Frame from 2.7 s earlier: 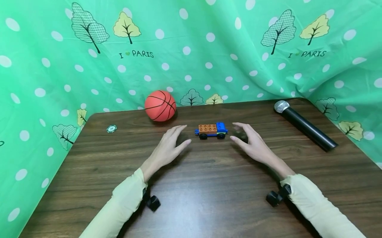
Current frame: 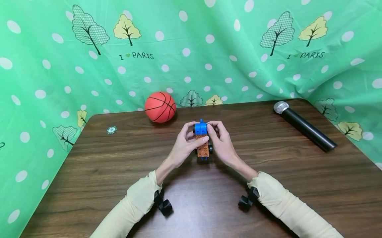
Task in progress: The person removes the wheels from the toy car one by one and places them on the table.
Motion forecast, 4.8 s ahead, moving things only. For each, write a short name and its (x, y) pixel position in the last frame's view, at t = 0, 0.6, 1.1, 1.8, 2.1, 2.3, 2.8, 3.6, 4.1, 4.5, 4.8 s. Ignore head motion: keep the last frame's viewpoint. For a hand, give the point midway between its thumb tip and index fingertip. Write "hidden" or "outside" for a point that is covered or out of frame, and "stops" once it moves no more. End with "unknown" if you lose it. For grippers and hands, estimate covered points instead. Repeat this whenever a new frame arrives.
black toy wheel: (208, 130) (210, 131) (211, 132) (213, 129) (217, 127) (218, 125) (220, 126) stops
black toy wheel: (211, 149) (211, 152) (210, 154) (207, 154) (205, 152) (204, 152) (204, 151) (205, 153) (204, 153) (203, 151) (204, 148)
right hand: (213, 126) (214, 129) (215, 130) (217, 128) (219, 127) (222, 125) (225, 126) (226, 128) (226, 127) (223, 128) (211, 143)

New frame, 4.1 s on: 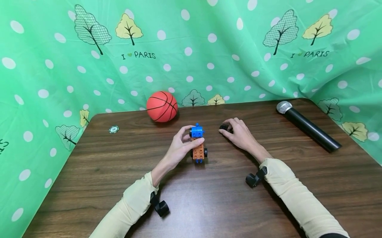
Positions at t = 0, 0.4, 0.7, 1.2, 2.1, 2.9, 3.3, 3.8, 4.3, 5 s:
orange and blue toy car: (198, 144) (197, 143) (199, 141) (200, 137) (199, 134) (200, 132) (199, 134) (201, 135) (199, 137) (195, 135)
black toy wheel: (206, 153) (205, 151) (207, 149) (207, 146) (208, 144) hidden hidden (211, 145) (211, 145) (218, 142)
black toy wheel: (190, 134) (190, 132) (191, 130) (191, 125) (191, 124) (192, 122) hidden hidden hidden (189, 124)
right hand: (228, 127) (225, 128) (213, 143) (212, 142) (211, 141) (214, 140) (213, 141) (214, 143) (213, 145) (216, 141)

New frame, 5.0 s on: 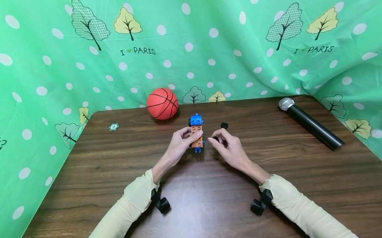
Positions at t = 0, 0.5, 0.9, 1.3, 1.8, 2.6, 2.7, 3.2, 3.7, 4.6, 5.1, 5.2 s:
orange and blue toy car: (196, 133) (196, 133) (197, 134) (196, 133) (196, 133) (196, 134) (196, 134) (197, 134) (206, 140) (206, 137) (202, 140) (201, 139)
black toy wheel: (219, 140) (222, 135) (228, 132) (233, 128) (234, 125) stops
black toy wheel: hidden hidden hidden hidden hidden hidden hidden hidden hidden (201, 124) (209, 129) (208, 129)
black toy wheel: (190, 122) (190, 123) (189, 123) (190, 123) (189, 123) (190, 123) (190, 123) (191, 123) (204, 128) hidden hidden hidden
left hand: (207, 132) (206, 132) (206, 133) (206, 133) (206, 133) (206, 134) (206, 135) (207, 135) (215, 142) (208, 132) stops
right hand: (217, 139) (226, 134) (235, 131) (238, 128) (240, 124) (239, 124) (239, 124) (240, 122) (223, 125) (222, 135) (212, 148) (212, 147)

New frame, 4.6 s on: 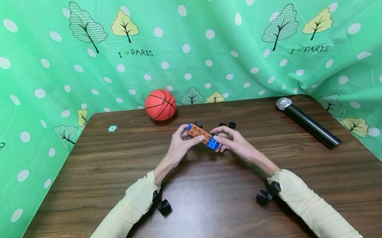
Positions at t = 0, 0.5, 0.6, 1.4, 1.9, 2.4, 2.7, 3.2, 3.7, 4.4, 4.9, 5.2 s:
orange and blue toy car: (204, 137) (199, 140) (199, 139) (202, 142) (202, 143) (203, 145) (203, 145) (204, 145) stops
black toy wheel: (198, 124) (207, 130) (205, 129) (208, 131) hidden hidden hidden hidden hidden hidden hidden hidden
left hand: (205, 132) (204, 130) (203, 130) (207, 132) (208, 134) (210, 136) stops
right hand: (219, 135) (210, 148) (210, 147) (213, 129) (211, 129) (214, 132) (213, 131) (214, 132) (213, 134) (214, 131) stops

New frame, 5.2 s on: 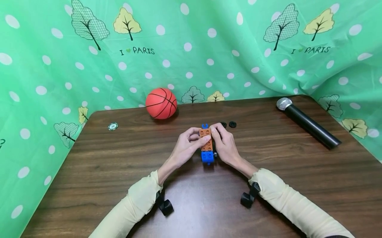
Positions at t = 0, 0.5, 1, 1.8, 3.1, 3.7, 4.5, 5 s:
orange and blue toy car: (207, 145) (206, 143) (207, 144) (204, 147) (199, 143) stops
black toy wheel: hidden hidden hidden (212, 135) (220, 130) (224, 129) (242, 123) (243, 124)
black toy wheel: (215, 155) (215, 154) (216, 155) (212, 159) (207, 154) stops
left hand: (213, 135) (212, 134) (213, 134) (213, 138) (206, 133) stops
right hand: (217, 130) (216, 129) (218, 130) (217, 135) (222, 130) (229, 130) (248, 123) (249, 123)

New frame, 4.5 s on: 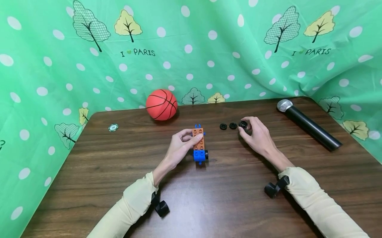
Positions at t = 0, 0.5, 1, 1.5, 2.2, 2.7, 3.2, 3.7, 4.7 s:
orange and blue toy car: (199, 144) (199, 144) (199, 144) (200, 144) (199, 140) (202, 134) (200, 133) (200, 135) (194, 134)
black toy wheel: (207, 155) (207, 154) (207, 155) (207, 155) (208, 150) (210, 145) (209, 144) (212, 145) (230, 132)
right hand: (249, 124) (249, 124) (248, 125) (248, 123) (213, 147) (216, 140) (213, 139) (215, 145) (235, 134)

